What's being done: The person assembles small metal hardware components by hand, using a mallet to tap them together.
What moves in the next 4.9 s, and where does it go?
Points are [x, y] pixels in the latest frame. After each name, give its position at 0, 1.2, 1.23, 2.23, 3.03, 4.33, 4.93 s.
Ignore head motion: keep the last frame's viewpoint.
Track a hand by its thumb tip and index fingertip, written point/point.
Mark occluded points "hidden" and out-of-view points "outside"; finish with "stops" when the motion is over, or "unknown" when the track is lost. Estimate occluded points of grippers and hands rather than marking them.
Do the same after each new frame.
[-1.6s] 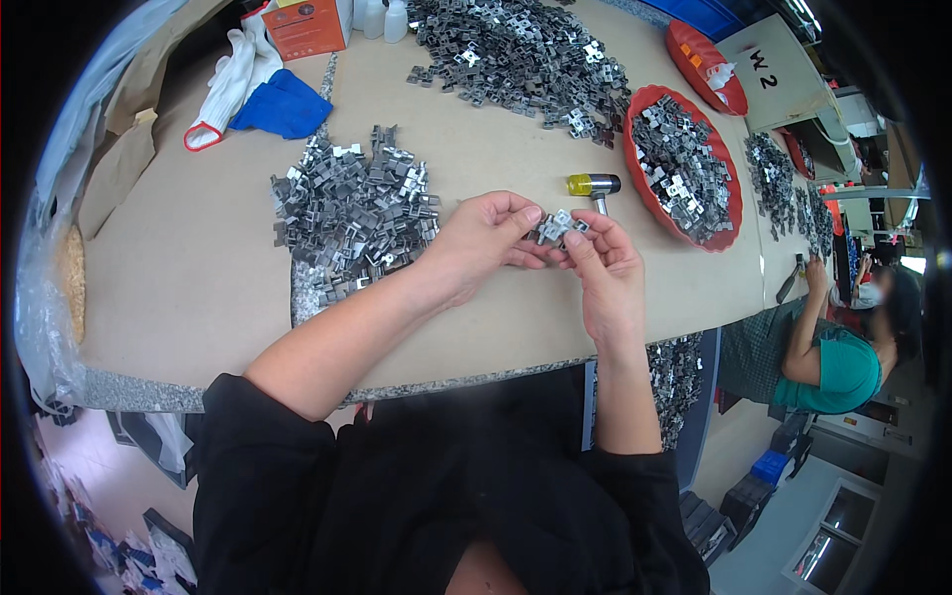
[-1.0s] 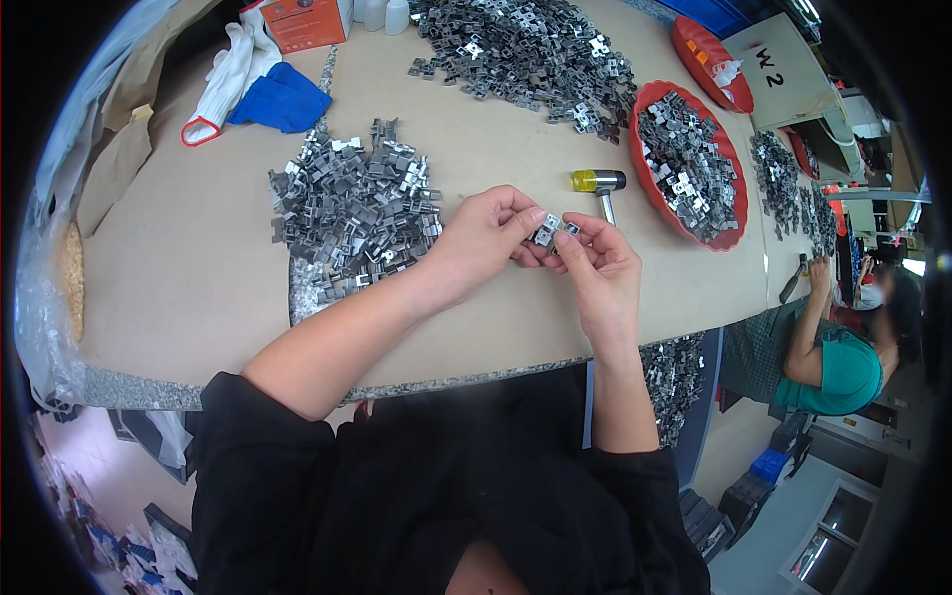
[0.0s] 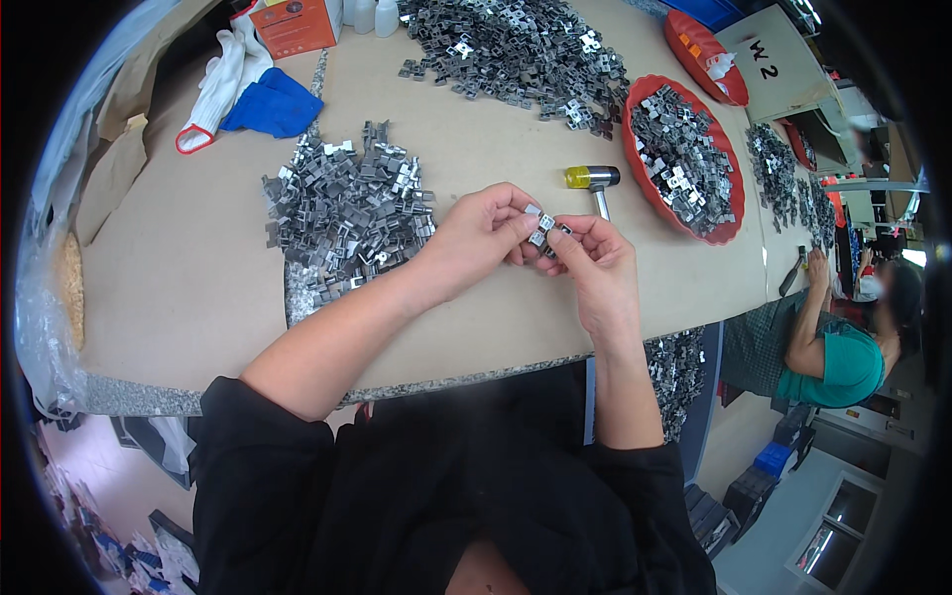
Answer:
yellow and black mallet: [599, 195] [599, 195] [599, 195] [599, 195] [599, 195] [632, 231] [587, 257]
metal hinge assembly: [544, 231] [536, 244] [533, 243] [546, 244] [549, 247] [536, 211] [537, 209]
left hand: [539, 222]/[543, 221] [539, 250]/[542, 222] [539, 250]/[541, 222] [551, 247]/[536, 258] [556, 252]/[527, 271] [528, 231]/[522, 202] [533, 230]/[527, 198]
right hand: [556, 233]/[554, 225] [545, 242]/[536, 242] [544, 243]/[536, 243] [558, 248]/[551, 254] [559, 250]/[558, 260] [641, 305]/[653, 310] [610, 343]/[615, 330]

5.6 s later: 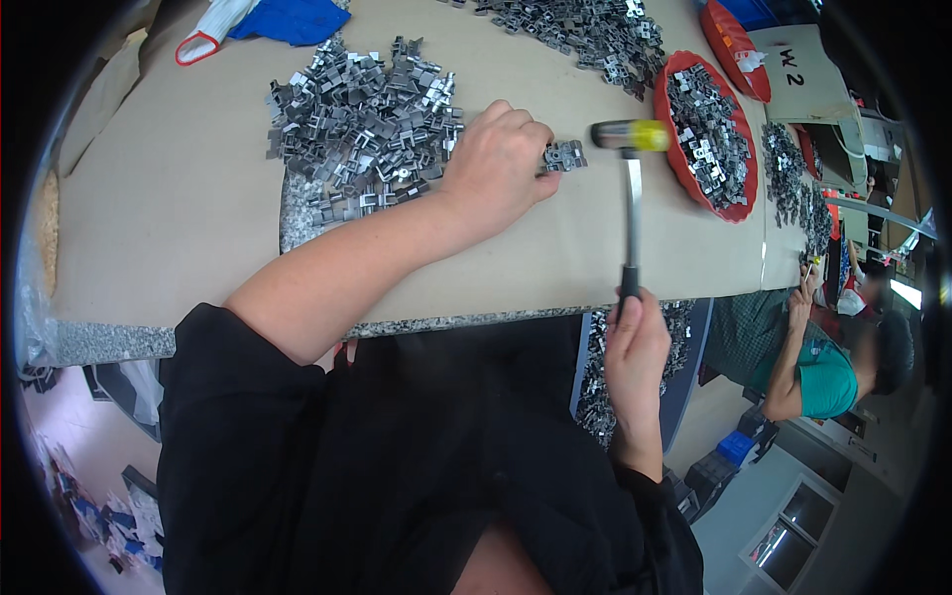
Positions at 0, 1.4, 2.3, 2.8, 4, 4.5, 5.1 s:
yellow and black mallet: [634, 208] [637, 182] [658, 167] stops
metal hinge assembly: [562, 156] [562, 158] [606, 215] [600, 213] [599, 196] hidden hidden
left hand: [551, 175]/[546, 144] [552, 176]/[543, 148] [577, 230]/[595, 193] [574, 231]/[599, 195] [568, 222]/[590, 188] [517, 164]/[519, 136] [520, 153]/[531, 119]
right hand: [629, 302]/[623, 295] [637, 254]/[654, 254] [647, 220]/[625, 217] [631, 214]/[610, 213] [620, 193]/[612, 194] [640, 90]/[646, 70] [586, 98]/[590, 83]

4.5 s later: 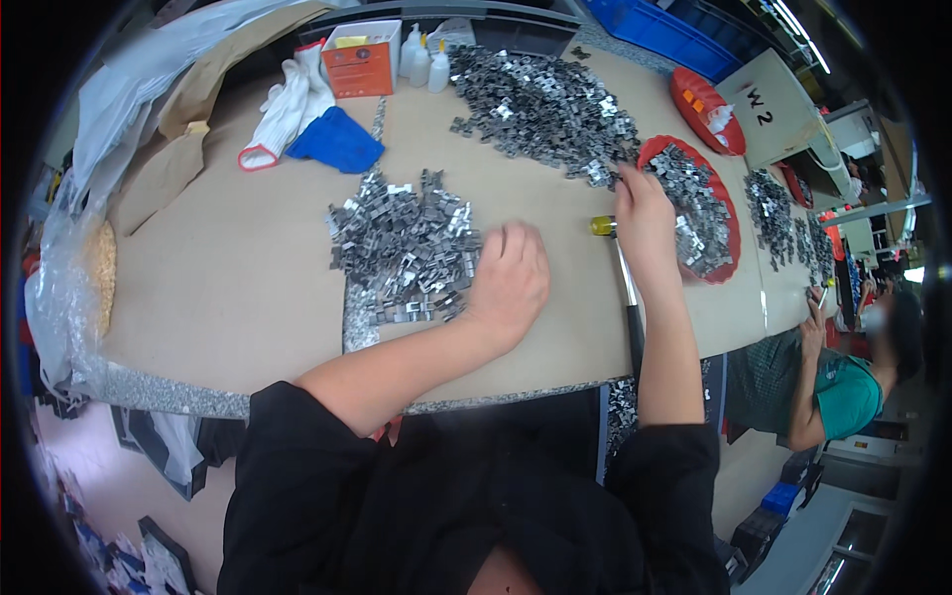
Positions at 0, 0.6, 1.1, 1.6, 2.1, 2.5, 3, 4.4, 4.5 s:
metal hinge piece: hidden hidden [581, 275] [595, 266] [593, 271] [588, 279] [607, 288] [565, 304] [565, 305]
small metal clip: hidden hidden [467, 218] [571, 250] [568, 264] [569, 280] [576, 280] hidden hidden
left hand: [533, 269]/[532, 244] [534, 260]/[540, 231] [511, 253]/[508, 240] [567, 260]/[572, 244] [563, 263]/[575, 254] [570, 265]/[577, 268] [574, 272]/[586, 277] [573, 293]/[568, 293] [572, 294]/[568, 293]
right hand: [624, 188]/[628, 167] [582, 204]/[584, 190] [592, 276]/[590, 266] [614, 271]/[601, 255] [604, 283]/[597, 259] [601, 287]/[596, 262] [621, 285]/[615, 268] [580, 293]/[576, 292] [579, 294]/[575, 292]

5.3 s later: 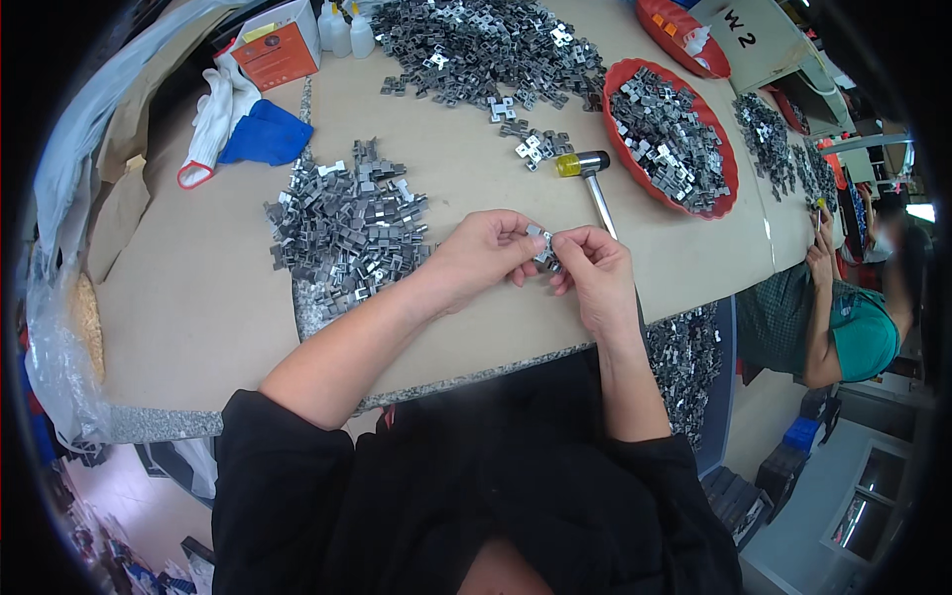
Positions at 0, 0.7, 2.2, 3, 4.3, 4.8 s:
yellow and black mallet: [601, 205] [601, 205] [601, 205] [619, 229] [589, 262] [608, 254]
metal hinge piece: [544, 250] [541, 255] [555, 220] [528, 225] [531, 226] [538, 223]
left hand: [543, 242]/[548, 245] [544, 263]/[540, 227] [557, 246]/[538, 234] [526, 247]/[521, 217] [525, 250]/[512, 223] [532, 250]/[512, 226]
right hand: [557, 239]/[552, 244] [550, 248]/[546, 253] [564, 228]/[557, 234] [640, 302]/[649, 301] [621, 346]/[620, 342] [628, 327]/[635, 317]

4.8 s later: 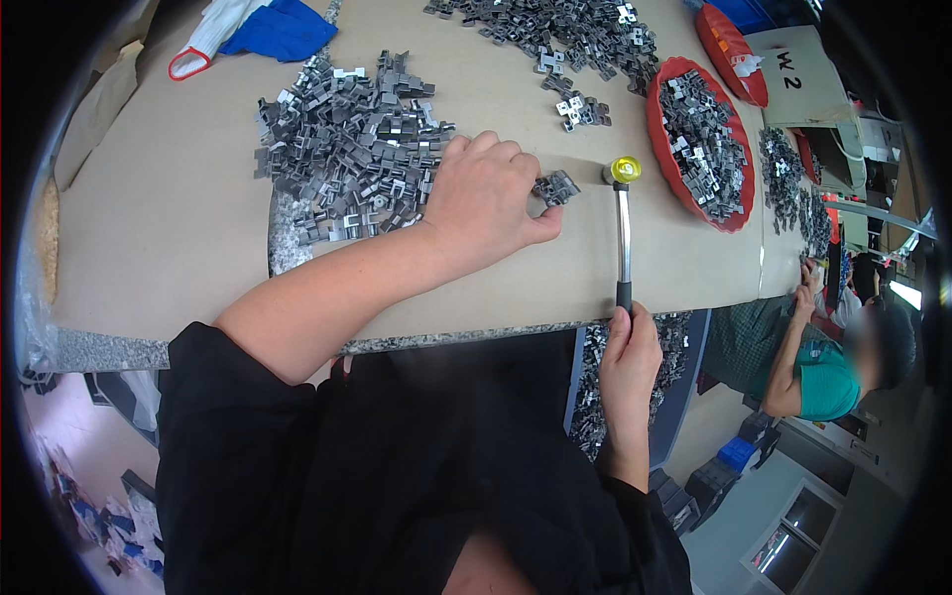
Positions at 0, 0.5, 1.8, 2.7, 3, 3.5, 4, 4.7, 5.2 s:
yellow and black mallet: [623, 238] [624, 210] hidden [648, 172] stops
metal hinge piece: hidden hidden hidden [579, 197] [590, 193] [586, 206] [576, 200] [568, 199] [554, 220]
left hand: [542, 213]/[527, 183] [549, 218]/[533, 186] [501, 180]/[499, 168] [557, 181]/[577, 185] [567, 185]/[584, 192] [562, 181]/[570, 193] [561, 185]/[570, 199] [560, 184]/[568, 197] [563, 220]/[569, 186]
right hand: [619, 314]/[626, 306] [635, 266]/[646, 261] [592, 137]/[606, 106] [595, 199]/[591, 185] [607, 195]/[600, 171] [600, 212]/[598, 193] [581, 228]/[593, 212] [566, 228]/[577, 217] [569, 229]/[573, 215]

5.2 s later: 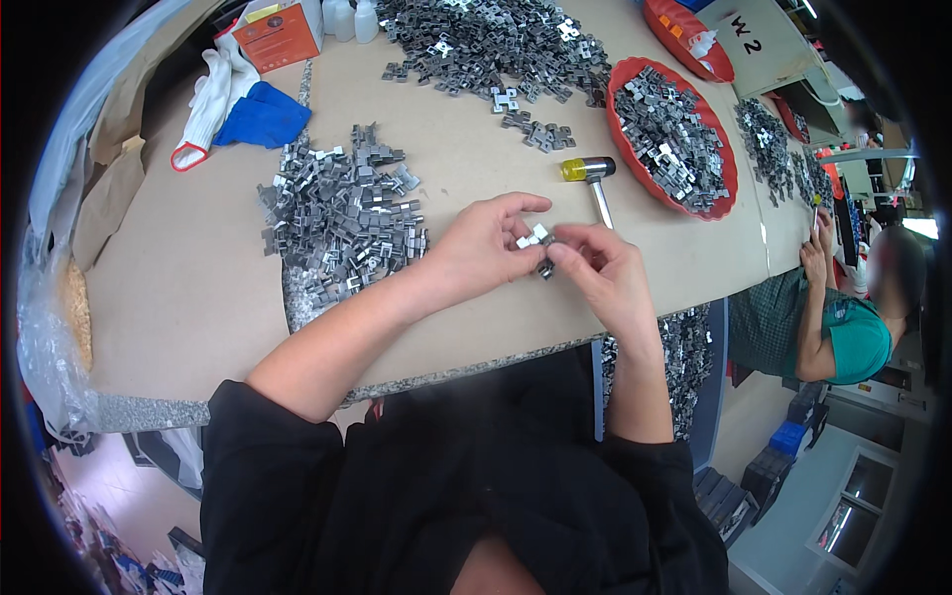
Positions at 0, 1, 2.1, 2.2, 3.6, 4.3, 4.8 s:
yellow and black mallet: [602, 205] [602, 205] [602, 205] [607, 224] [600, 237] [602, 210] [602, 207]
metal hinge piece: [541, 248] [548, 245] [525, 202] [522, 201] hidden [553, 232] [565, 249]
left hand: [548, 247]/[551, 213] [549, 244]/[539, 256] [526, 236]/[515, 201] [512, 228]/[504, 196] unknown
right hand: [555, 254]/[560, 239] [561, 242]/[555, 247] [601, 252]/[627, 240] [616, 292]/[646, 280] [614, 331]/[610, 323] [628, 262]/[636, 248] [599, 255]/[579, 262]

